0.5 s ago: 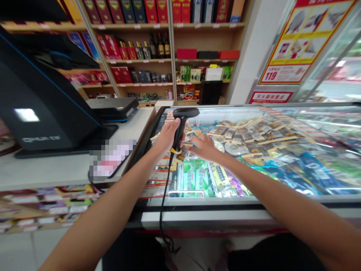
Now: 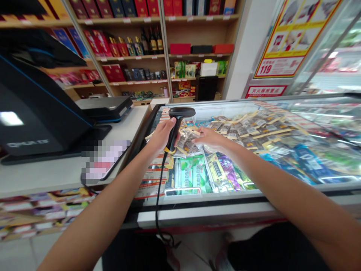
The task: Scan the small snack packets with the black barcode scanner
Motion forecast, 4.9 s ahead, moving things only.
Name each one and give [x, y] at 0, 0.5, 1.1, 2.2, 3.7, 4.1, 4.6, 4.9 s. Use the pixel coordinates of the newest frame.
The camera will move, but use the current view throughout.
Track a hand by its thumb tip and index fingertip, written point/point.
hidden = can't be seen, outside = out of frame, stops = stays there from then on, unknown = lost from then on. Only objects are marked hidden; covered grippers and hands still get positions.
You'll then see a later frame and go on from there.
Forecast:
black barcode scanner: [177, 123] [181, 128] [168, 121] [183, 132] [173, 120] [168, 117] [169, 118] [172, 121]
small clear snack packet with yellow edge: [192, 136] [205, 125] hidden hidden hidden hidden hidden hidden
small clear snack packet with white label: hidden hidden [188, 135] [210, 122] [234, 118] hidden hidden hidden
small clear snack packet: hidden hidden hidden hidden hidden [185, 125] [192, 111] [198, 117]
left hand: [179, 117]/[177, 132] [182, 121]/[183, 136] [168, 110]/[172, 126] [184, 128]/[183, 146] [174, 114]/[174, 129] [168, 110]/[169, 125] [166, 110]/[172, 128] [171, 112]/[174, 130]
right hand: [191, 142]/[192, 136] [205, 129]/[206, 122] [189, 130]/[193, 135] [212, 119]/[214, 118] [232, 114]/[236, 111] [188, 124]/[189, 126] [193, 117]/[196, 114] [201, 122]/[204, 118]

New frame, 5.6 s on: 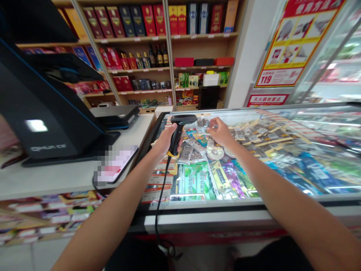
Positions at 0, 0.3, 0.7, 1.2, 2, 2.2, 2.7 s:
small clear snack packet: [203, 123] [221, 130] hidden hidden hidden hidden hidden
small clear snack packet with yellow edge: hidden hidden hidden [189, 133] [203, 128] [202, 129] [208, 134]
right hand: [207, 129]/[209, 125] [221, 125]/[224, 122] [188, 130]/[188, 129] [188, 133]/[188, 132] [203, 129]/[204, 126] [204, 129]/[205, 125] [210, 129]/[212, 121]

